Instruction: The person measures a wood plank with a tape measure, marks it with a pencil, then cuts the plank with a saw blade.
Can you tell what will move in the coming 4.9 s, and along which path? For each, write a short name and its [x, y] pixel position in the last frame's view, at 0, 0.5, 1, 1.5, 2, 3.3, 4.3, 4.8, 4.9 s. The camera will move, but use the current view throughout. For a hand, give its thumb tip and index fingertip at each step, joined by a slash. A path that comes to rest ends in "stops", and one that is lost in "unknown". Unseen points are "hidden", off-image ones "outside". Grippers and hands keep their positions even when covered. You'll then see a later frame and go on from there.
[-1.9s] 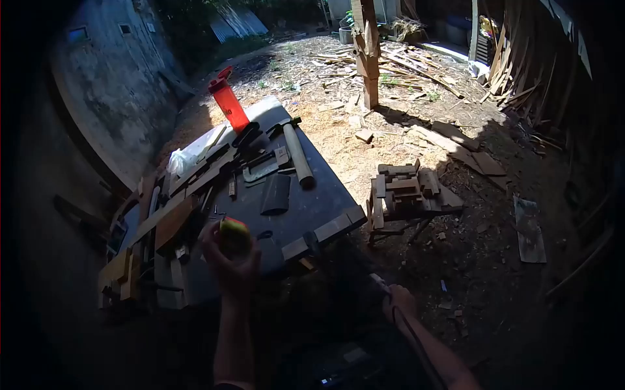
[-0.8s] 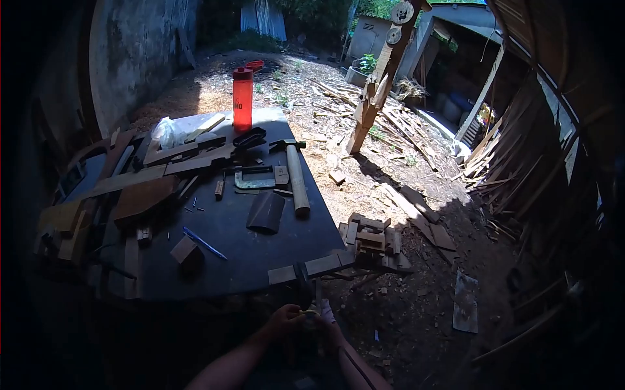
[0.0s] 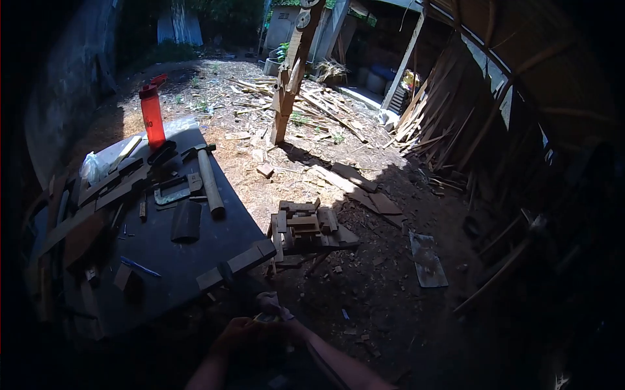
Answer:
yellow and red tape measure: [266, 319] [285, 310] [293, 307] [349, 256] [322, 207] [319, 254] [278, 272] [276, 268] [276, 265]
long saw blade: [270, 278] [314, 277] [319, 284] [390, 236] [345, 159] [374, 220] [332, 234] [343, 232] [343, 225]
pale pink cloth: [270, 302] [294, 297] [304, 295] [366, 244] [332, 192] [341, 239] [300, 255] stops
left hand: [260, 323]/[255, 332] [247, 313]/[243, 323] [260, 318]/[252, 326] [249, 305]/[259, 317] [248, 305]/[259, 317] [251, 307]/[258, 315] [213, 301]/[201, 287] [210, 292]/[203, 283] [209, 292]/[203, 283]
right hand: [271, 322]/[263, 317] [279, 307]/[275, 308] [278, 312]/[281, 310] [344, 256]/[362, 236] [306, 214]/[317, 196] [304, 264]/[327, 234] [261, 282]/[282, 253] [265, 281]/[281, 255] [265, 279]/[278, 259]

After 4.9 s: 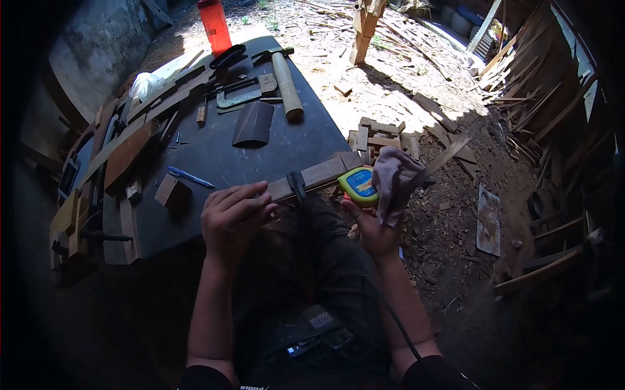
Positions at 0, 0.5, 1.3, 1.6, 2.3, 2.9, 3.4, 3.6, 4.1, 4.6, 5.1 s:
yellow and red tape measure: [360, 185] [380, 181] [359, 192] [391, 189] [398, 187] [413, 181] [400, 205] [394, 216] [377, 243] [375, 254] [373, 254]
long saw blade: [450, 153] [467, 148] [450, 201] [475, 161] [474, 147] [456, 132] [437, 138] [440, 153] [393, 180] [365, 180] [359, 181]
pale pink cloth: [396, 179] [413, 178] [391, 193] [421, 188] [425, 182] [437, 172] [427, 187] [423, 201] [409, 231] [401, 231] [399, 231]
right hand: [344, 201]/[364, 178] [363, 195]/[379, 177] [341, 201]/[365, 185] [375, 198]/[393, 184] [386, 200]/[400, 184] [409, 195]/[424, 173] [398, 197]/[417, 183] [395, 206]/[422, 189] [374, 243]/[389, 229] [363, 249]/[370, 248] [362, 250]/[372, 243]

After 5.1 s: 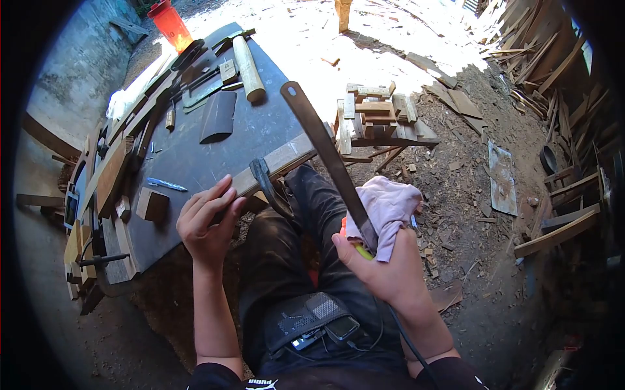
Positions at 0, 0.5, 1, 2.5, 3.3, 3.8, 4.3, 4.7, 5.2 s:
yellow and red tape measure: [354, 242] [389, 221] [365, 176] [419, 163] [502, 124] [481, 113] [474, 184] [429, 290] [389, 314]
long saw blade: [327, 158] [405, 152] [354, 119] hidden [453, 44] [458, 57] [477, 135] [459, 222] [416, 217]
pale pink cloth: [384, 211] [421, 196] [404, 142] [443, 128] [487, 98] [481, 95] [479, 157] [449, 255] [413, 276]
left hand: [241, 200]/[231, 191] [243, 216]/[222, 210] [229, 219]/[219, 214] [232, 212]/[224, 209] [297, 121]/[299, 115] [294, 132]/[300, 123] [296, 111]/[302, 105] [303, 132]/[306, 125] [279, 141]/[282, 137]
right hand: [338, 240]/[354, 228] [396, 228]/[403, 207] [395, 184]/[391, 155] [439, 165]/[436, 132] [500, 140]/[483, 101] [487, 128]/[480, 98] [487, 173]/[471, 155] [447, 280]/[436, 255] [408, 307]/[407, 284]

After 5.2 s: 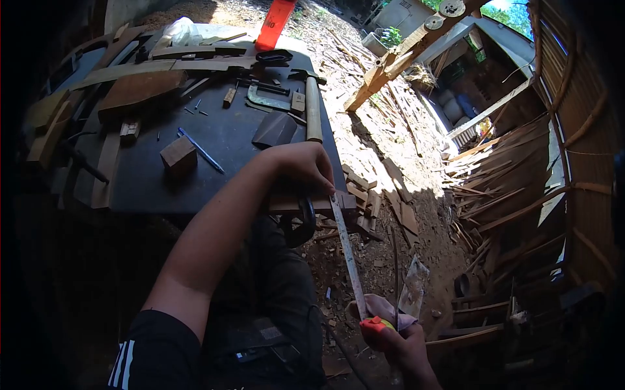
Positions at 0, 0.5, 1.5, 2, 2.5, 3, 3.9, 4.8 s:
yellow and red tape measure: [377, 327] [365, 328] [325, 110] [324, 117] [287, 95] [272, 100] [246, 110] [246, 110]
long saw blade: [396, 276] [386, 275] [363, 87] [357, 94] [383, 101] [396, 230] [355, 234] [356, 219]
pale pink cloth: [384, 311] [374, 311] [329, 91] [332, 99] [360, 107] [383, 262] [282, 158] [302, 112]
left hand: [330, 191]/[327, 188] [327, 184]/[320, 182] [322, 103]/[330, 106] [321, 105]/[326, 117] [288, 70]/[284, 82] [276, 98]/[260, 79] [266, 158]/[265, 155] [299, 117]/[304, 100]
right hand: [381, 328]/[374, 318] [369, 332]/[364, 323] [341, 94]/[322, 98] [340, 103]/[321, 103] [365, 101]/[359, 110] [388, 274]/[384, 264] [388, 333]/[357, 274] [354, 272]/[364, 241]

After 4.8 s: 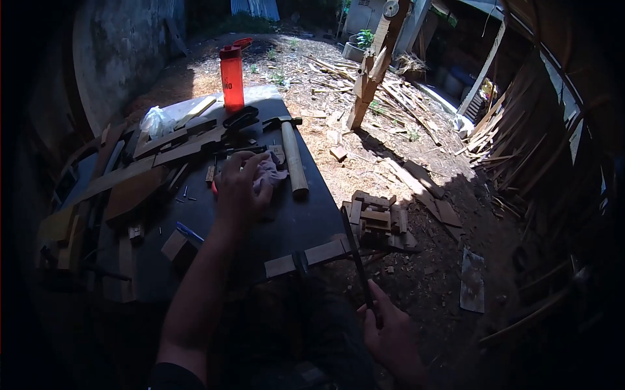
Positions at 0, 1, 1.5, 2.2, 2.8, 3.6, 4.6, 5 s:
long saw blade: [357, 261] [360, 281] [363, 281] [264, 324] [236, 293] [274, 296] [304, 278] [304, 258]
pale pink cloth: [268, 174] [266, 172] [303, 176] [349, 354] [333, 366] [337, 361] [347, 344] [341, 327]
left hand: [266, 180]/[266, 160] [271, 192]/[258, 176] [266, 168]/[284, 161] [331, 369]/[342, 351] [316, 369]/[336, 364] [326, 363]/[341, 344] [339, 351]/[350, 318] [333, 329]/[335, 320]
right hand: [368, 315]/[372, 282] [389, 344]/[398, 316] [395, 338]/[396, 323] [356, 369]/[360, 339] [351, 375]/[349, 366] [353, 355]/[346, 341] [351, 354]/[352, 333] [345, 346]/[352, 321]

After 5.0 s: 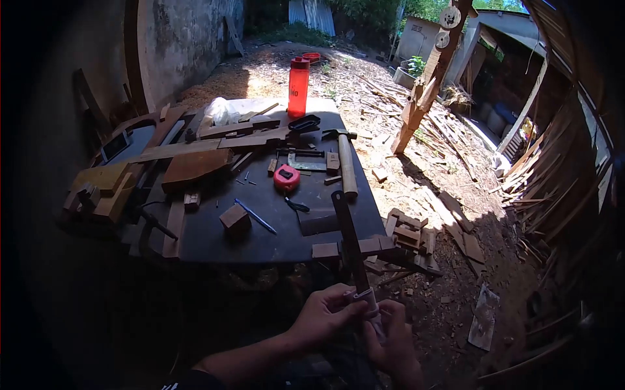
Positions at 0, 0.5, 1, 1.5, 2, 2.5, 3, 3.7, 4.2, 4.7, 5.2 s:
long saw blade: [351, 242] [385, 246] [387, 255] [385, 262] [382, 258] [383, 259] [374, 227] [383, 256] [379, 244] [376, 226] [376, 228]
pale pink cloth: [369, 307] [395, 286] [397, 298] [392, 305] [389, 302] [393, 308] [385, 273] [394, 305] [390, 295] [383, 274] [383, 276]
left hand: [364, 306]/[366, 300] [369, 248]/[367, 230] [373, 252]/[368, 243] stops
right hand: [368, 326]/[380, 304] [397, 309]/[404, 277] [392, 321]/[400, 289] [392, 325]/[398, 293] [386, 319]/[394, 289] [399, 334]/[401, 305] [389, 296]/[395, 263] [400, 327]/[402, 295] [392, 315]/[397, 285] [387, 296]/[390, 265] [388, 301]/[391, 269]

